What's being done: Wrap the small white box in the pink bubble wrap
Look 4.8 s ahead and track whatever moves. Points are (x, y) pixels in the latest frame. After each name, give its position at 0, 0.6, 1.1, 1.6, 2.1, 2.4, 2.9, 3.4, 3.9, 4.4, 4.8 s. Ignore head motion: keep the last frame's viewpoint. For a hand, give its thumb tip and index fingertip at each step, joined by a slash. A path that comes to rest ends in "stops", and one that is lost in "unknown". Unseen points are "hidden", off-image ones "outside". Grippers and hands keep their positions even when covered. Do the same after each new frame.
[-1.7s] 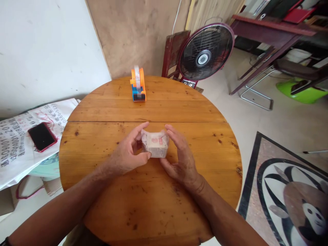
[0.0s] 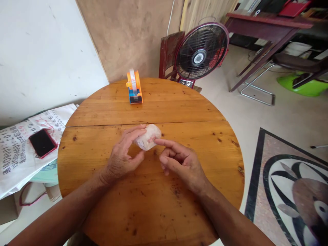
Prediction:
small white box in pink bubble wrap: (148, 137) (150, 141) (150, 165) (150, 169) (148, 171) (147, 173) (145, 173) stops
left hand: (141, 150)/(147, 131) (145, 153)/(147, 133) (141, 169)/(160, 145) (138, 171)/(161, 149) (138, 169)/(157, 152) (137, 170)/(154, 157) (150, 163)/(154, 158) (152, 164)/(154, 160) (150, 164)/(154, 163) (151, 160)/(150, 160) (151, 160)/(151, 160)
right hand: (160, 157)/(154, 142) (165, 152)/(160, 148) (159, 162)/(149, 161) (155, 164)/(152, 166) (155, 162)/(154, 168) (154, 165)/(156, 171) (153, 167)/(156, 173) (151, 170)/(155, 173) (151, 173)/(155, 172) (151, 166)/(154, 168) (151, 167)/(153, 164)

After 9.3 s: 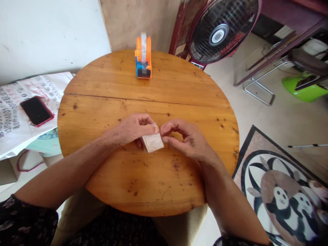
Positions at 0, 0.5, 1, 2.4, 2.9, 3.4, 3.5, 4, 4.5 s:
small white box in pink bubble wrap: (152, 139) (153, 139) (152, 139) (152, 138) (151, 139) (151, 128) (151, 126) (151, 129) (157, 137)
left hand: (158, 130)/(153, 130) (158, 128)/(153, 130) (158, 128)/(153, 129) (159, 126)/(155, 131) (157, 126)/(152, 132) (153, 117)/(150, 120) (153, 117)/(149, 118) (157, 116)/(153, 122) (155, 135)/(157, 129)
right hand: (163, 138)/(163, 137) (163, 137)/(158, 138) (160, 135)/(159, 136) (160, 135)/(157, 137) (161, 138)/(156, 137) (150, 141)/(161, 139) (147, 139)/(160, 137) (159, 131)/(160, 137) (180, 122)/(181, 123)

